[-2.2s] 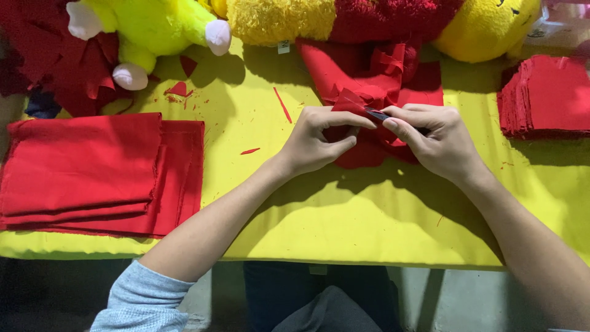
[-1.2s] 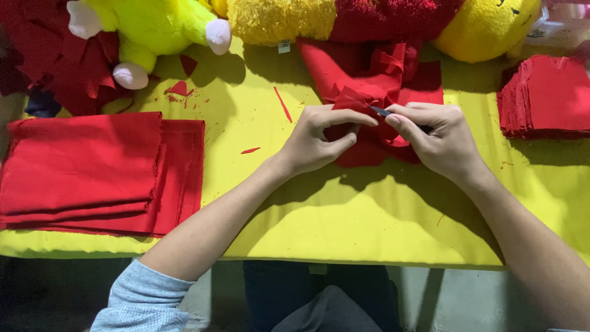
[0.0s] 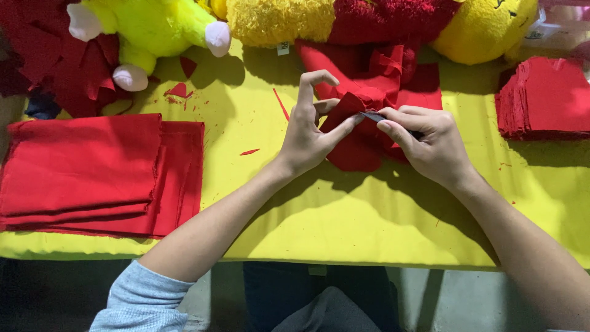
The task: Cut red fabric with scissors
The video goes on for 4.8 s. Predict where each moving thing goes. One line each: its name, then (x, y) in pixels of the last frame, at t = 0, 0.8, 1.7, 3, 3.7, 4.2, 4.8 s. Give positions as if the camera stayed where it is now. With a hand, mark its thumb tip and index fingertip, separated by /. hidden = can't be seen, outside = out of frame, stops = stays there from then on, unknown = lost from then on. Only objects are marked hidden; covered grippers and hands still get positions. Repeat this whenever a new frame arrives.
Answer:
left hand: (362, 116)/(338, 77) (361, 117)/(340, 81) (360, 110)/(364, 104) (365, 114)/(370, 105) (367, 116)/(375, 108) stops

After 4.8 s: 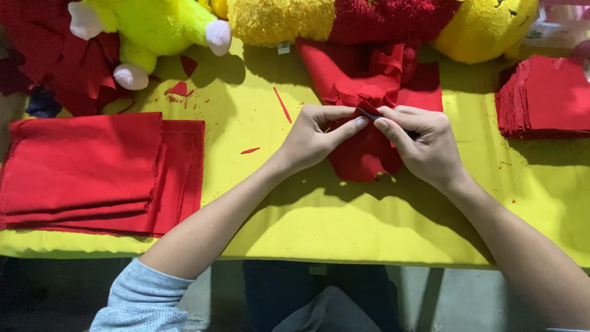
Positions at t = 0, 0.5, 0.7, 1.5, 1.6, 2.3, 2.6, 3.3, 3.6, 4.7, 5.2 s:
thread snips scissors: (374, 116) (377, 116) (376, 119) (389, 120) (396, 119) (406, 103) (400, 109) (385, 104) (386, 103) stops
large red fabric sheet: (369, 94) (370, 94) (371, 93) (370, 94) (370, 94) (377, 83) stops
small cut red fabric piece: hidden hidden hidden hidden hidden (354, 114) (349, 111) (340, 114) stops
left hand: (366, 123)/(375, 112) (366, 124)/(374, 117) (366, 126)/(374, 120) (366, 129)/(370, 118) (369, 130)/(371, 113) (362, 108)/(350, 75) (348, 97)/(344, 63) (358, 108)/(356, 88) (358, 107)/(355, 88) (356, 106)/(354, 85) (356, 104)/(352, 83)
right hand: (381, 118)/(369, 117) (382, 119)/(370, 114) (379, 120)/(365, 113) (376, 123)/(375, 107) (380, 121)/(377, 110) (387, 108)/(388, 107) (382, 113)/(382, 113) (388, 104)/(378, 121) (388, 102)/(386, 134) (389, 103)/(379, 126) (395, 101)/(381, 109)

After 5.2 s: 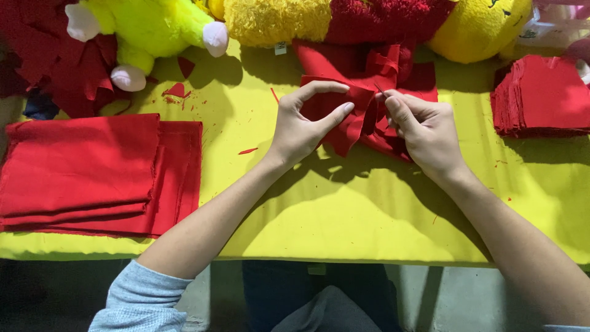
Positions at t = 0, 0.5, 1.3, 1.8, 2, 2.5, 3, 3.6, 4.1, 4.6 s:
thread snips scissors: (383, 98) (384, 100) (283, 112) (283, 112) (283, 112) (283, 112) (283, 112) (372, 92) (446, 71) (456, 93)
large red fabric sheet: (373, 79) (265, 94) (265, 94) (265, 94) (265, 94) (265, 94) (265, 94) (363, 92) (388, 97) (381, 111)
small cut red fabric piece: (336, 111) (354, 119) (434, 33) (427, 44) (427, 44) (428, 41) (466, 48) outside stops
left hand: (353, 103)/(350, 81) (350, 110)/(331, 55) (386, 63)/(404, 45) (382, 86)/(395, 74) (388, 92)/(394, 79) (406, 98)/(408, 77) (443, 83)/(445, 56) (337, 78)/(337, 76) (347, 84)/(356, 77) (326, 54)/(331, 51)
right hand: (392, 100)/(379, 108) (379, 109)/(381, 103) (450, 68)/(452, 65) (438, 85)/(438, 84) (439, 87)/(441, 87) (435, 99)/(421, 78) (480, 99)/(472, 81) (376, 109)/(381, 92) (434, 80)/(424, 83) (445, 85)/(427, 89)

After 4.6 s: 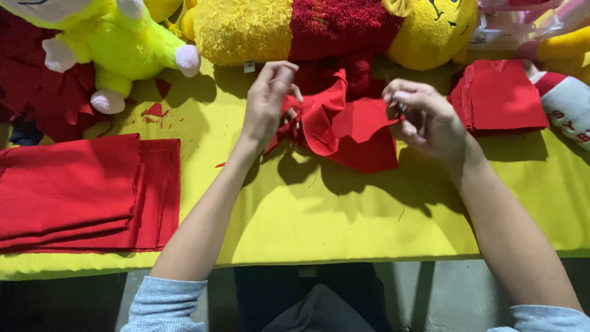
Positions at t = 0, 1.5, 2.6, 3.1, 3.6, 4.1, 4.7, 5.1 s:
thread snips scissors: (398, 109) (386, 95) (406, 107) (392, 91) (372, 106) (366, 129) (378, 106) (364, 113)
large red fabric sheet: (343, 124) (343, 112) (353, 121) (345, 107) (335, 104) (338, 109) (335, 109) (330, 108)
left hand: (290, 73)/(297, 68) (310, 126)/(334, 90) (336, 118)/(346, 88) (312, 93)/(313, 82) (318, 97)/(310, 62) (327, 101)/(325, 62) (308, 96)/(320, 75) (305, 93)/(308, 79)
right hand: (404, 96)/(389, 100) (365, 106)/(367, 87) (395, 109)/(399, 109) (372, 106)/(370, 99) (349, 116)/(351, 101) (343, 136)/(342, 130) (354, 112)/(354, 96) (351, 126)/(350, 107)

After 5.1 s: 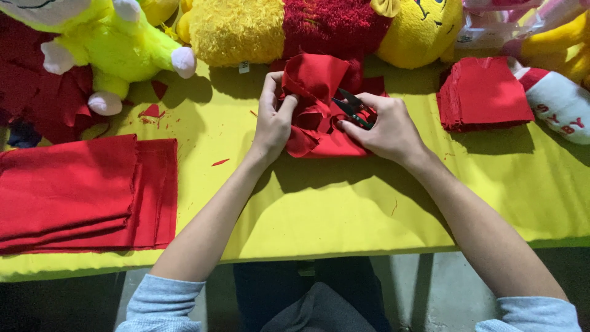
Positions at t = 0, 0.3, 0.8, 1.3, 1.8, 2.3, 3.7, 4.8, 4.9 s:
thread snips scissors: (354, 110) (378, 93) (378, 149) (394, 103) (421, 108) (415, 106) (322, 163) stops
large red fabric sheet: (321, 106) (321, 110) (302, 118) (308, 127) (321, 146) (328, 143) (331, 110) (328, 112) (327, 113)
thin red fabric strip: hidden hidden hidden hidden hidden hidden (281, 197) (284, 206) (292, 202)
left hand: (297, 93)/(300, 79) (278, 83)/(283, 78) (203, 101)/(222, 100) (278, 154)/(271, 126) (281, 145)/(239, 115) (268, 127)/(262, 104) (268, 176)/(249, 176) (299, 204)/(295, 172) (304, 206)/(303, 177)
right hand: (343, 124)/(342, 105) (364, 108)/(358, 97) (381, 166)/(364, 159) (382, 116)/(392, 96) (392, 111)/(414, 100) (401, 119)/(397, 101) (316, 179)/(314, 162) (318, 172)/(314, 163) (320, 179)/(314, 168)

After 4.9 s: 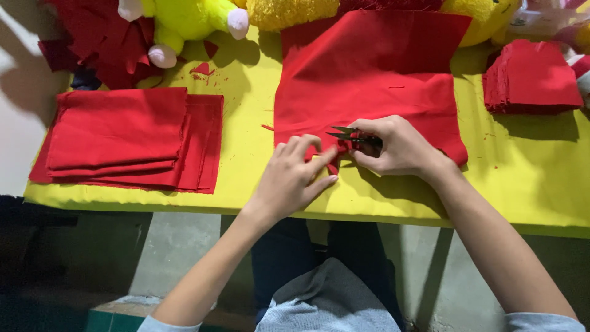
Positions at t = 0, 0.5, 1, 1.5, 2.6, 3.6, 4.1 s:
thread snips scissors: (358, 138) (369, 104) (368, 126) (369, 137) (364, 138) (443, 89) (448, 37)
large red fabric sheet: (369, 88) (374, 75) (374, 76) (371, 74) (368, 75) (366, 80) (361, 94)
thin red fabric strip: (330, 164) (318, 154) (318, 154) (318, 154) (318, 154) (318, 154) hidden
left hand: (334, 178)/(336, 150) (296, 141)/(283, 140) (311, 115)/(311, 95) (312, 131)/(312, 103) (309, 129)/(307, 104) (312, 131)/(317, 128) (343, 169)/(344, 137)
right hand: (353, 154)/(348, 142) (357, 114)/(357, 109) (360, 131)/(355, 120) (369, 134)/(378, 153) (370, 135)/(356, 142) (421, 100)/(464, 94) (458, 56)/(452, 42)

